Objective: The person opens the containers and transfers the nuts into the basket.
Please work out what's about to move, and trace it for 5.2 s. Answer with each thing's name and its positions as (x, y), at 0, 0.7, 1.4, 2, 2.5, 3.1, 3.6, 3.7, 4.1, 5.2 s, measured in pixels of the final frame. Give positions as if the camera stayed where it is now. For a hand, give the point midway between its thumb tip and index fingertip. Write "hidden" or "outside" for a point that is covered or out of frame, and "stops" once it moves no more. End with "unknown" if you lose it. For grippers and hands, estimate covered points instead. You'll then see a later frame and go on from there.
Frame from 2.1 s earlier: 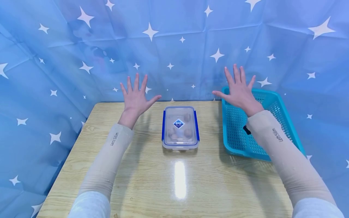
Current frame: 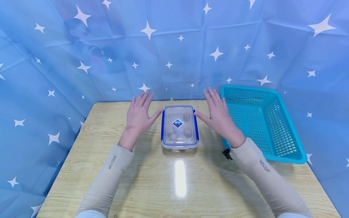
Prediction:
left hand: (161, 101) (164, 106) (167, 113) (171, 120) (173, 129) (172, 135) unknown
right hand: (204, 101) (194, 111) unknown

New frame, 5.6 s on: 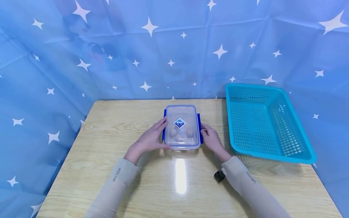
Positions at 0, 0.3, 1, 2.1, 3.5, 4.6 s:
right hand: (206, 127) (205, 124) (198, 129) (197, 134) stops

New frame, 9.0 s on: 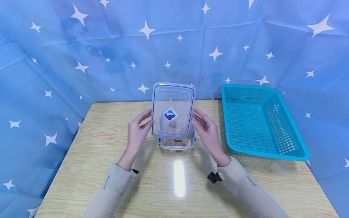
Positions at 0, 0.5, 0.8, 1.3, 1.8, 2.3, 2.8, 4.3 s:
clear plastic lid with blue trim: (172, 111) (176, 108) (177, 109) (177, 110) (174, 109) (166, 109) (153, 112) (134, 134)
left hand: (157, 116) (161, 114) (160, 114) (160, 113) (158, 114) (152, 116) (138, 119) (120, 142)
right hand: (198, 115) (200, 114) (201, 114) (202, 113) (198, 114) (190, 119) (175, 122) (148, 139)

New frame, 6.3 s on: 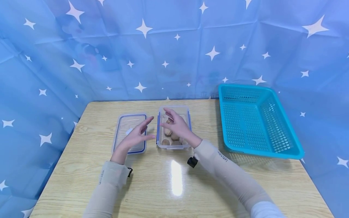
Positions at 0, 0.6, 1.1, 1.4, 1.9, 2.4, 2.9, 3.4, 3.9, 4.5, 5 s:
walnut: (168, 131) (168, 131) (168, 131) (168, 131) (165, 132) (165, 135) (165, 131) (169, 121) (185, 103) (206, 89) (224, 89)
left hand: (158, 126) (164, 131) (165, 133) stops
right hand: (166, 115) (171, 119) (172, 124) (170, 127) (169, 130) (168, 134) (169, 130) (173, 121) (190, 103) (211, 89) (229, 87)

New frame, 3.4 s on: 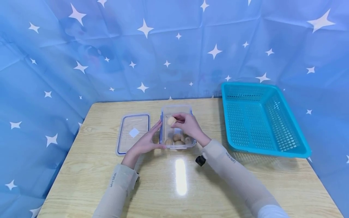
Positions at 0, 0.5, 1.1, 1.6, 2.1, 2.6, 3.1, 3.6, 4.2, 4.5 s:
walnut: (172, 121) (187, 102) (208, 88) (226, 87) (234, 91) (232, 98) (227, 101) (225, 107) (225, 112) (225, 112)
right hand: (176, 120) (192, 102) (213, 87) (232, 85) (240, 90) (238, 97) (232, 100) (229, 106) (230, 110) (234, 104)

